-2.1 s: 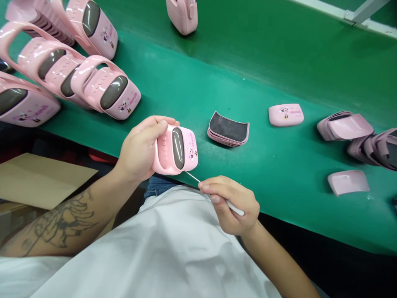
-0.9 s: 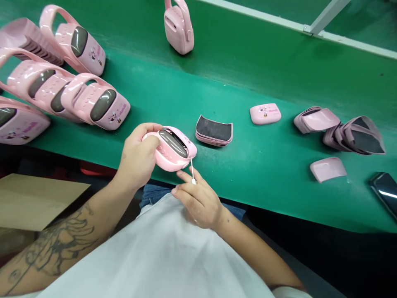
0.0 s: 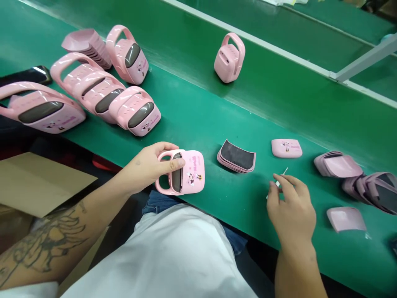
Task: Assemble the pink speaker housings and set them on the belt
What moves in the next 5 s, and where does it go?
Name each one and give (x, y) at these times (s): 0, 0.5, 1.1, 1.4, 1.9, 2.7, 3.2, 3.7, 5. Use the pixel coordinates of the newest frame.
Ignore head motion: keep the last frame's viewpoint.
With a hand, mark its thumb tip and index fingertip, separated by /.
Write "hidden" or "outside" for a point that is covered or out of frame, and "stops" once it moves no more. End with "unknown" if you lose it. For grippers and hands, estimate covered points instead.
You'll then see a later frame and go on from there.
pink speaker housing with handle: (182, 172) (191, 190) (190, 194) (191, 197) (196, 195) (194, 192) (196, 196) (192, 195) (190, 186)
left hand: (192, 164)/(181, 153) (190, 214)/(195, 173) (199, 215)/(194, 179) (200, 218)/(194, 181) (194, 209)/(199, 176) (197, 203)/(197, 183) (197, 210)/(196, 191) (198, 209)/(196, 188) (191, 198)/(194, 174)
right hand: (271, 186)/(272, 176) (201, 210)/(204, 168) (194, 213)/(195, 173) (196, 219)/(199, 170) (198, 214)/(208, 178) (201, 209)/(204, 179) (204, 210)/(197, 168) (199, 218)/(195, 172) (194, 202)/(195, 164)

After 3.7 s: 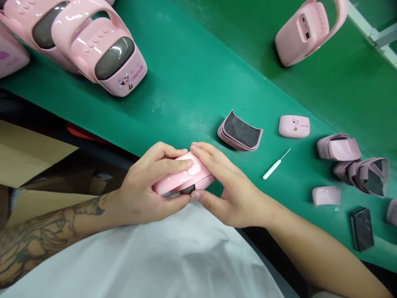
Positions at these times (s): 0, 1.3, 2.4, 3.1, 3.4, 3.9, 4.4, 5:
pink speaker housing with handle: (186, 175) (184, 164) (223, 139) (193, 150) (190, 147) (187, 147) (183, 144) (185, 142)
left hand: (192, 189)/(191, 168) (184, 178)/(190, 151) (179, 174)/(196, 110) (193, 175)/(190, 122) (184, 173)/(190, 119) (182, 168)/(188, 124) (178, 161)/(183, 111) (184, 161)/(185, 119)
right hand: (194, 200)/(190, 149) (188, 182)/(189, 139) (253, 157)/(234, 123) (193, 172)/(214, 129) (189, 166)/(202, 128) (179, 162)/(191, 126) (178, 167)/(194, 126) (180, 160)/(186, 124)

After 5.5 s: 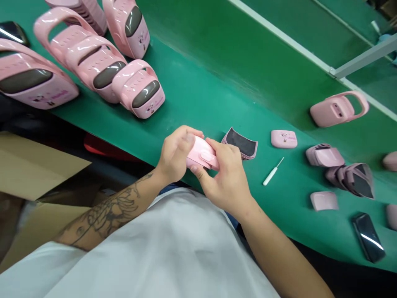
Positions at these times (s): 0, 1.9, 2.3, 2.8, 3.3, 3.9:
pink speaker housing with handle: (200, 154) (216, 146) (225, 162) (220, 179) stops
right hand: (192, 167)/(202, 141) (211, 171)/(230, 139) (217, 181)/(229, 149) (219, 200)/(226, 158) (214, 193)/(221, 164) (214, 192)/(222, 162)

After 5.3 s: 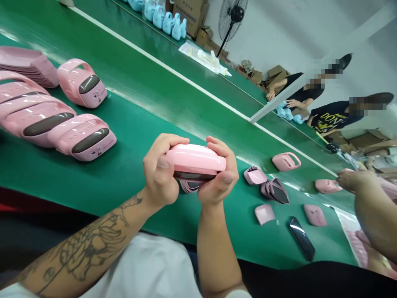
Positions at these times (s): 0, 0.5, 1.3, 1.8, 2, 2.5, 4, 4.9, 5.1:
pink speaker housing with handle: (195, 162) (200, 129) (187, 146) (165, 195) (160, 202) (159, 216) (161, 210) stops
small white screwdriver: (222, 195) (222, 195) (222, 195) (222, 195) (222, 195) (222, 195) (222, 195) (227, 196) (188, 216)
right hand: (227, 177)/(208, 147) (238, 138)/(212, 128) (182, 169)/(204, 134) (155, 227)/(167, 173) (155, 230)/(167, 182) (156, 233)/(168, 193) (176, 219)/(182, 191) (224, 200)/(220, 195) (193, 215)/(186, 212)

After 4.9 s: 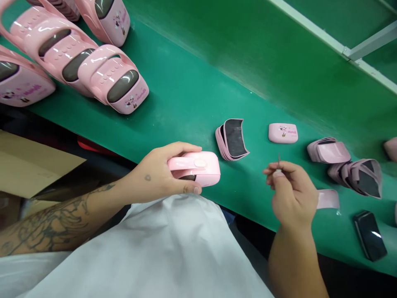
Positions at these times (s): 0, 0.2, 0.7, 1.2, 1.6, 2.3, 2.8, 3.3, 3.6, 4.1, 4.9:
pink speaker housing with handle: (196, 169) (195, 172) (193, 171) (194, 172) (194, 174) (197, 177) (201, 177) (198, 172) (196, 173) (198, 176) (197, 183)
small white screwdriver: (279, 170) (227, 185) (216, 188) (212, 185) (211, 188) (210, 191) (212, 192) (212, 182) (249, 170) (269, 161) (215, 164)
left hand: (203, 189)/(198, 152) (202, 191)/(200, 154) (196, 187)/(199, 156) (200, 185)/(201, 160) (201, 185)/(201, 160) (202, 184)/(206, 166) (201, 179)/(205, 172) (207, 181)/(203, 171) (198, 197)/(201, 156) (197, 196)/(200, 162) (200, 194)/(196, 179)
right hand: (274, 174)/(266, 167) (234, 186)/(226, 181) (217, 187)/(220, 188) (214, 189)/(223, 190) (216, 190)/(228, 196) (212, 194)/(229, 195) (236, 191)/(230, 197) (231, 184)/(226, 188) (243, 172)/(242, 167) (266, 163)/(270, 154) (190, 197)/(195, 162)

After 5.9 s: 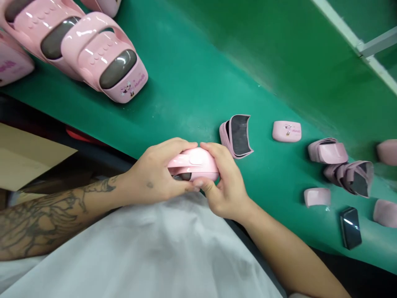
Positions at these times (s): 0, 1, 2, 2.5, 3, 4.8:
pink speaker housing with handle: (194, 166) (218, 160) (212, 133) (200, 130) (299, 49) (301, 58)
small white screwdriver: (219, 166) (219, 166) (219, 166) (219, 166) (219, 166) (252, 157)
left hand: (200, 186)/(194, 155) (199, 188)/(201, 134) (141, 46)/(208, 109) (115, 29)/(196, 88) (136, 78)/(137, 65) unknown
right hand: (191, 187)/(198, 151) (234, 185)/(246, 140) (188, 161)/(235, 128) (189, 158)/(223, 120) (286, 55)/(305, 60) (253, 163)/(251, 162)

